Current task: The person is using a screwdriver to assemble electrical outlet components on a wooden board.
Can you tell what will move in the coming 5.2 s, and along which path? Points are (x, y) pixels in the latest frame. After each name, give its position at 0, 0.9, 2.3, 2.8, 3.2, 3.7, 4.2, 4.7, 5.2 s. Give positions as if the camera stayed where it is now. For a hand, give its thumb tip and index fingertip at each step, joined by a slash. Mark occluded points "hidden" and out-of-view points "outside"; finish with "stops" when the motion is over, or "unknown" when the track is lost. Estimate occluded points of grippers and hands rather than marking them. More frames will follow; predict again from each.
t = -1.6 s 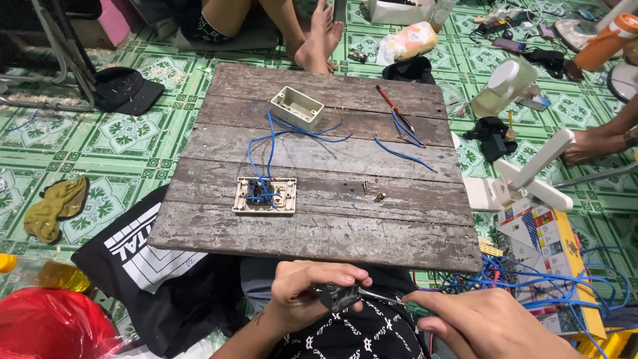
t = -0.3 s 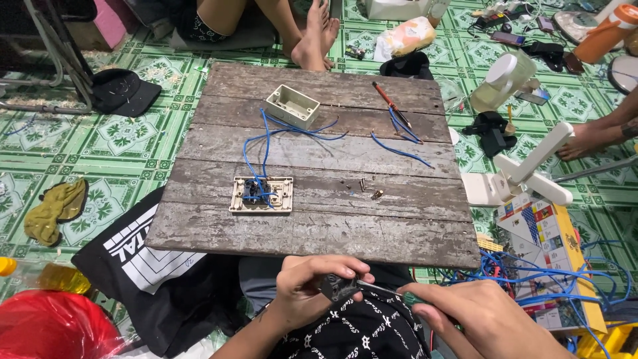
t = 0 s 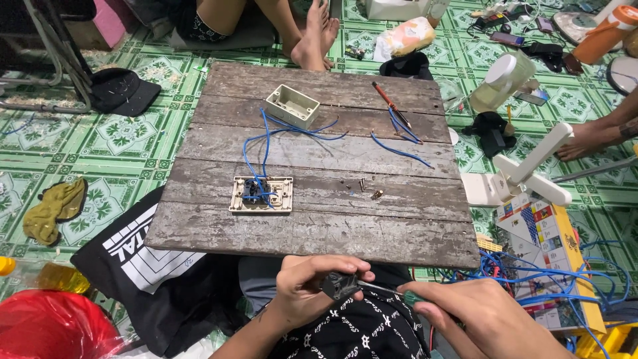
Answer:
small black outlet module: (339, 285) (337, 281) (347, 264) (343, 266) (347, 257) (348, 258) (351, 264) (343, 244) (345, 197)
green-handled screwdriver: (403, 295) (396, 295) (403, 286) (394, 293) (389, 286) (400, 283) (392, 287) (391, 276) (421, 225)
left hand: (359, 298)/(353, 270) (359, 294)/(350, 271) (360, 289)/(353, 249) (359, 298)/(333, 254) (366, 284)/(348, 238) (359, 277)/(354, 251) (361, 278)/(363, 257) (354, 258)/(357, 242) (354, 209)/(351, 189)
right hand: (423, 310)/(406, 297) (410, 312)/(406, 287) (415, 295)/(408, 271) (403, 304)/(394, 281) (397, 297)/(391, 276) (408, 296)/(401, 272) (402, 296)/(396, 275) (404, 282)/(394, 256) (426, 235)/(422, 217)

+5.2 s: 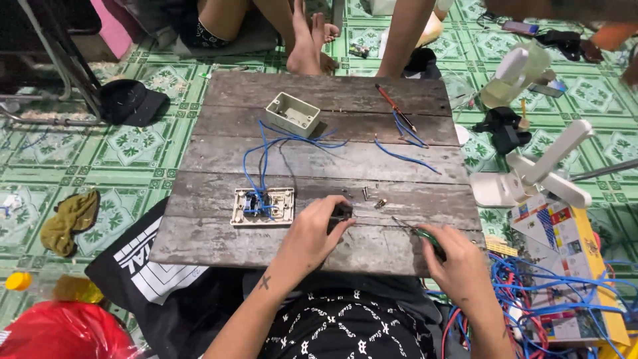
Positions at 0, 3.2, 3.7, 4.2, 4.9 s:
small black outlet module: (341, 211) (372, 27) (372, 27) (372, 27) (359, 33)
green-handled screwdriver: (421, 234) (424, 92) (424, 92) (424, 92) (427, 107)

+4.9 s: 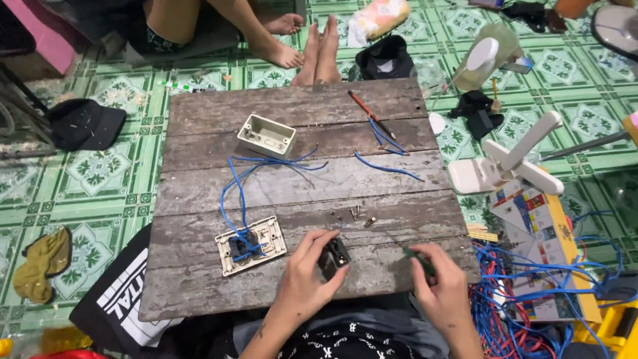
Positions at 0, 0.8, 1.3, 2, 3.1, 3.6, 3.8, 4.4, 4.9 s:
green-handled screwdriver: (419, 259) (380, 280) (376, 283) (366, 285) (373, 291) (378, 287) (378, 286) (374, 288) (371, 288)
left hand: (345, 269)/(337, 233) (335, 279)/(338, 243) (337, 278)/(339, 242) (337, 281)/(343, 242) (331, 282)/(329, 248) (331, 279)/(332, 248) (336, 280)/(330, 247) (344, 282)/(340, 260) (338, 280)/(344, 258)
right hand: (415, 265)/(412, 251) (388, 295)/(381, 276) (387, 299)/(378, 273) (381, 302)/(367, 278) (382, 310)/(380, 296) (386, 303)/(381, 275) (389, 303)/(382, 279) (381, 304)/(374, 282) (382, 303)/(375, 280)

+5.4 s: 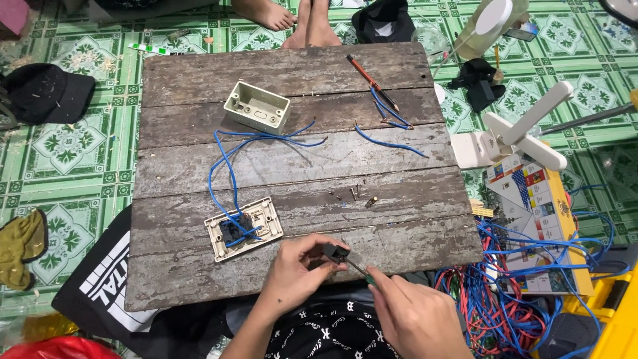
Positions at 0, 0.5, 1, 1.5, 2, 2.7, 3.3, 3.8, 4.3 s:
small black outlet module: (335, 252) (333, 249) (332, 248) (333, 250) (325, 249) (333, 264) (334, 266) (335, 264) (326, 248)
green-handled screwdriver: (370, 278) (369, 277) (368, 278) (370, 277) (385, 283) (383, 294) (381, 292) (388, 281) (375, 239)
left hand: (335, 268)/(344, 252) (342, 266)/(341, 248) (333, 265)/(343, 245) (334, 265)/(343, 246) (334, 260)/(332, 243) (332, 269)/(322, 259) (329, 282)/(346, 263) (329, 284)/(350, 262) (335, 262)/(337, 248)
right hand: (377, 292)/(373, 267) (378, 290)/(372, 267) (376, 289)/(370, 266) (376, 289)/(369, 267) (392, 295)/(385, 269) (388, 305)/(379, 279) (391, 304)/(382, 277) (395, 294)/(385, 269) (375, 249)/(370, 231)

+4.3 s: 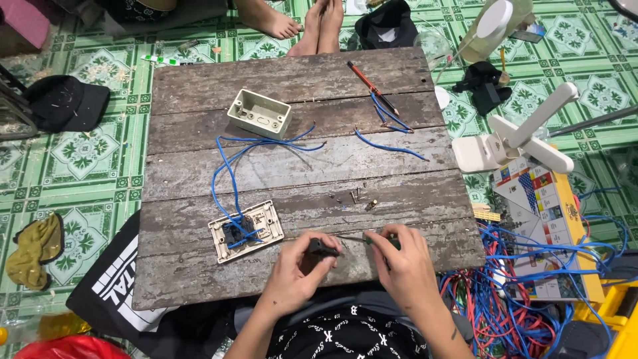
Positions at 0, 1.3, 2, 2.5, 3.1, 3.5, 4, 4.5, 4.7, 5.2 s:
small black outlet module: (322, 248) (334, 253) (336, 260) (334, 269) (336, 275) (338, 266) (355, 286) (363, 293) (365, 295) (369, 296)
green-handled screwdriver: (373, 240) (384, 246) (380, 246) (412, 274) (412, 275) (365, 237) stops
left hand: (331, 263)/(333, 248) (344, 270)/(341, 245) (340, 275)/(336, 259) (346, 279)/(343, 259) (343, 293)/(332, 276) (342, 278)/(347, 254) (372, 294)/(366, 276) (380, 302)/(373, 285) (385, 305)/(377, 288) (388, 306)/(378, 289)
right hand: (373, 250)/(367, 232) (389, 255)/(385, 236) (386, 250)/(393, 225) (419, 287)/(415, 267) (419, 290)/(412, 264) (380, 264)/(375, 235) (367, 289)/(355, 260) (373, 289)/(365, 270) (377, 289)/(367, 274) (380, 291)/(370, 280)

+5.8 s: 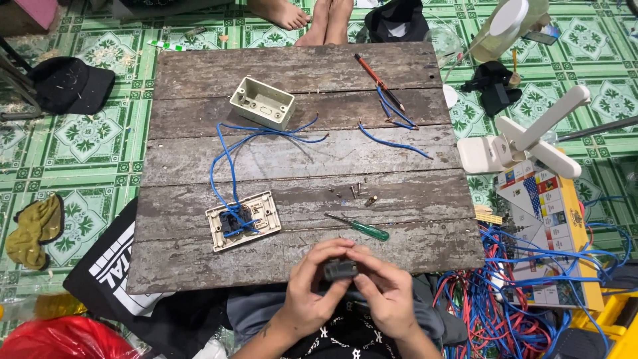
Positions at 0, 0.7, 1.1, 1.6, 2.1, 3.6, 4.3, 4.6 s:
small black outlet module: (340, 269) (315, 259) (320, 257) (322, 265) stops
green-handled screwdriver: (359, 226) (400, 254) (379, 285) (379, 290) (381, 288) (377, 286) stops
left hand: (349, 280)/(346, 252) (327, 268)/(320, 248) (325, 272)/(324, 250) (326, 275)/(327, 254) (333, 276)/(335, 254) (332, 274)/(336, 254) (332, 273)/(335, 254) (325, 274)/(334, 258)
right hand: (356, 281)/(349, 255) (411, 277)/(404, 254) (402, 303)/(384, 283) (401, 307)/(384, 289) (404, 306)/(387, 288) (393, 306)/(380, 272) (383, 307)/(373, 267) (383, 303)/(373, 276)

